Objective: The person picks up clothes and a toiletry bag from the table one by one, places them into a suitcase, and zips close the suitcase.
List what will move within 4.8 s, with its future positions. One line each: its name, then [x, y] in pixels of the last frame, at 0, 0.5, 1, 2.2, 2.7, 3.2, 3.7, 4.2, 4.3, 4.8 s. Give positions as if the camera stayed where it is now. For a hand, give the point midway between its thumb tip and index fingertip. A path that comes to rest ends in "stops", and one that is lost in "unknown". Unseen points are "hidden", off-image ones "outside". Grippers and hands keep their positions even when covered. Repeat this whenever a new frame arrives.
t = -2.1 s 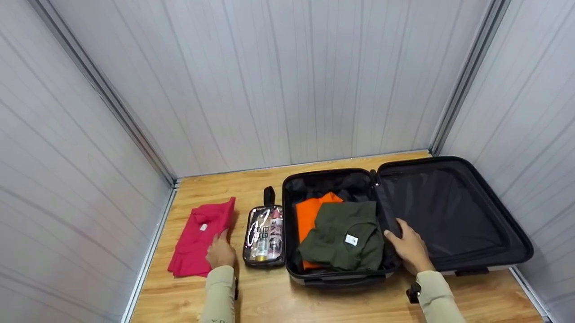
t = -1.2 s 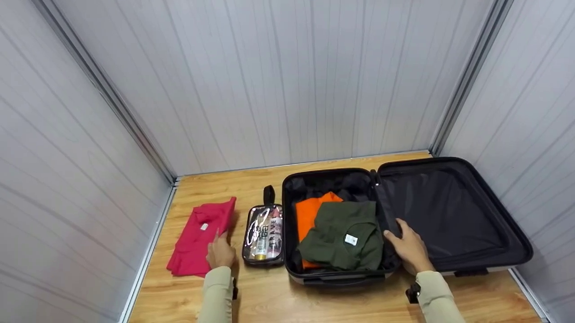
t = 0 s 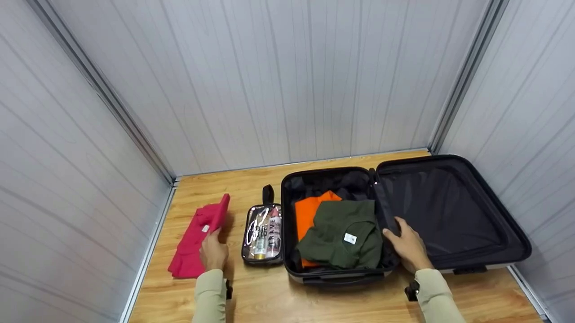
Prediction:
folded pink shirt: [199, 237] [202, 235] [204, 231] [209, 223] [213, 221] [214, 220] [215, 217] [215, 215] stops
left hand: [217, 234] [216, 233] [214, 228] [209, 222] [209, 220] [210, 217] [209, 215] [208, 212] stops

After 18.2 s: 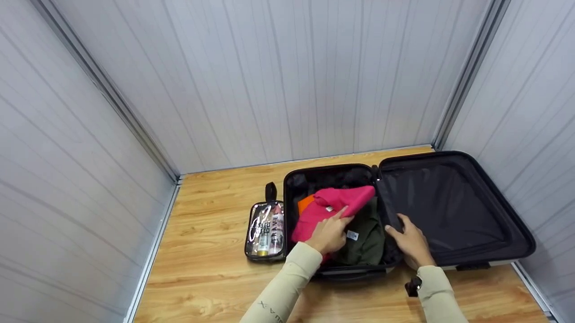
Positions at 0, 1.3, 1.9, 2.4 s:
folded pink shirt: [329, 216] [337, 223] stops
left hand: [345, 221] [351, 249] [350, 255] [329, 246]

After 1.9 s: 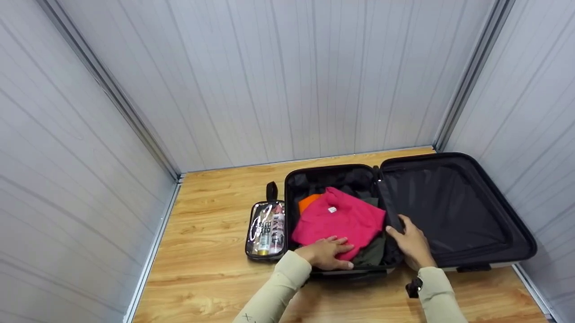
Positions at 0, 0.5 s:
left hand: [351, 255] [330, 246]

